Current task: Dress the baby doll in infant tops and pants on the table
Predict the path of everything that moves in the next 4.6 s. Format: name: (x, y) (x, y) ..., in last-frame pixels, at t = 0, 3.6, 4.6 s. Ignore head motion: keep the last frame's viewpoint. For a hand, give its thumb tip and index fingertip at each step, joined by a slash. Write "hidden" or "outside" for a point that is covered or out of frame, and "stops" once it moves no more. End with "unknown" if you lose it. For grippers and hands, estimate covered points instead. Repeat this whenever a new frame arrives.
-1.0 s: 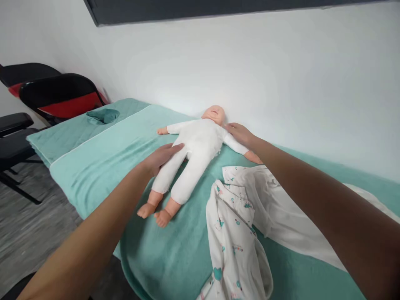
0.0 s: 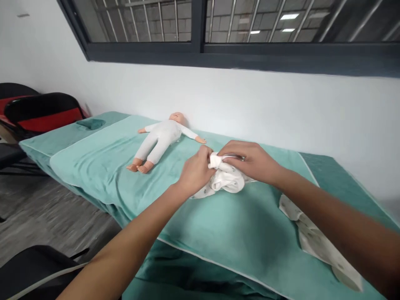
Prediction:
white patterned infant top: (316, 238) (316, 238) (275, 188)
left hand: (218, 165)/(217, 156) (222, 271)/(215, 272) (265, 201)/(256, 176)
right hand: (228, 158)/(216, 159) (294, 252)/(288, 255) (305, 167)/(302, 177)

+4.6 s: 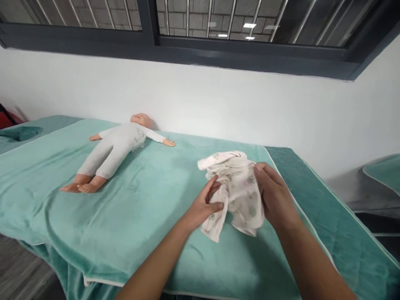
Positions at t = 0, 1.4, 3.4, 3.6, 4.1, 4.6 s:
white patterned infant top: (234, 187) (246, 203) (192, 193) stops
white infant pants with green motifs: hidden hidden hidden (280, 211) (291, 217) (291, 217)
left hand: (224, 204)/(218, 176) (185, 176)/(199, 173) (132, 168)/(141, 164) (130, 170)/(140, 165) (137, 163)/(138, 157) (180, 175)/(177, 175)
right hand: (254, 163)/(254, 174) (303, 183)/(306, 187) unknown

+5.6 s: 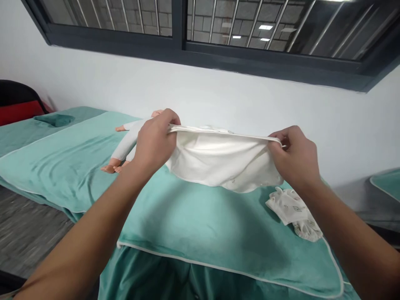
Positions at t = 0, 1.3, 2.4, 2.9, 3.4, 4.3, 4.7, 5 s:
white patterned infant top: (222, 160) (208, 195) (209, 179) (211, 174) (212, 174) (209, 175) (212, 174) (212, 173)
left hand: (170, 132)/(178, 127) (197, 177)/(198, 170) (192, 152)/(191, 154) unknown
right hand: (275, 143)/(275, 142) (214, 176)/(219, 171) (221, 165)/(230, 157) (222, 159)/(225, 155) (214, 163)/(220, 158) (211, 157)/(217, 152) (211, 157)/(218, 152) (209, 163)/(217, 157)

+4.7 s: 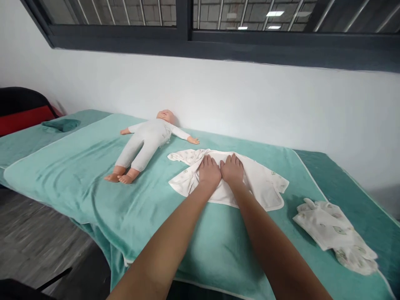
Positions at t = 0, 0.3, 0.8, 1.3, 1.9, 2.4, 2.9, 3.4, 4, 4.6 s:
left hand: (216, 165)/(212, 157) (218, 174)/(213, 165) (173, 159)/(174, 155) (178, 151)/(178, 147) (167, 156)/(169, 152) (183, 177)/(187, 172) (173, 168)/(174, 168) (167, 171)/(167, 169) (179, 178)/(184, 175) (190, 181)/(184, 190)
right hand: (223, 161)/(231, 155) (222, 169)/(229, 161) (212, 172)/(217, 163) (199, 162)/(199, 153) (205, 150)/(208, 146) (205, 149)/(207, 148) (203, 148)/(203, 144) (202, 150)/(202, 143) (204, 155)/(201, 155) (192, 171)/(196, 161)

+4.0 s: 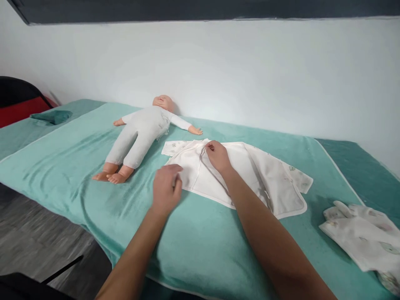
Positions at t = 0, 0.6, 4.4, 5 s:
baby doll with white cloth body: (149, 123) (149, 123) (231, 166) (240, 164)
white patterned infant top: (238, 173) (235, 176) (235, 176) (209, 177)
left hand: (178, 177)/(183, 173) (191, 180)/(185, 190) unknown
right hand: (208, 147)/(204, 148) (194, 167)/(198, 154) (190, 154)/(191, 148) (207, 144)/(207, 140)

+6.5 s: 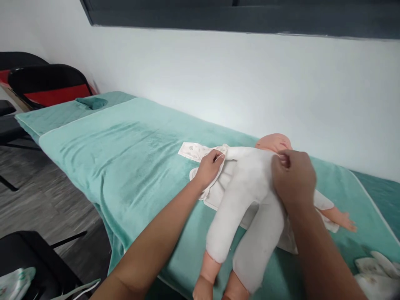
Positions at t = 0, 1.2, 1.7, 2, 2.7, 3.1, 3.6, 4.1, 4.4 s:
baby doll with white cloth body: (253, 177) (242, 172) (245, 174) (245, 174) (245, 174) (245, 174) (251, 182) (245, 171) (246, 169)
white patterned infant top: (219, 183) (267, 211) (265, 210) (266, 212) (259, 209) (269, 209) (288, 216) (288, 216) (290, 220)
left hand: (222, 155)/(222, 160) (238, 144)/(236, 148) (230, 182)/(225, 193) (209, 174)/(209, 182) (179, 152)/(182, 142) (191, 152)/(196, 141) (271, 162)/(269, 155) (280, 176)/(287, 176) (277, 171)/(285, 170)
right hand: (275, 155)/(272, 152) (264, 171)/(263, 158) (263, 171)/(263, 160) (264, 173)/(263, 161) (269, 175)/(265, 165) (310, 180)/(310, 178) (334, 182)/(328, 177) (329, 181)/(316, 185) (295, 192)/(294, 195)

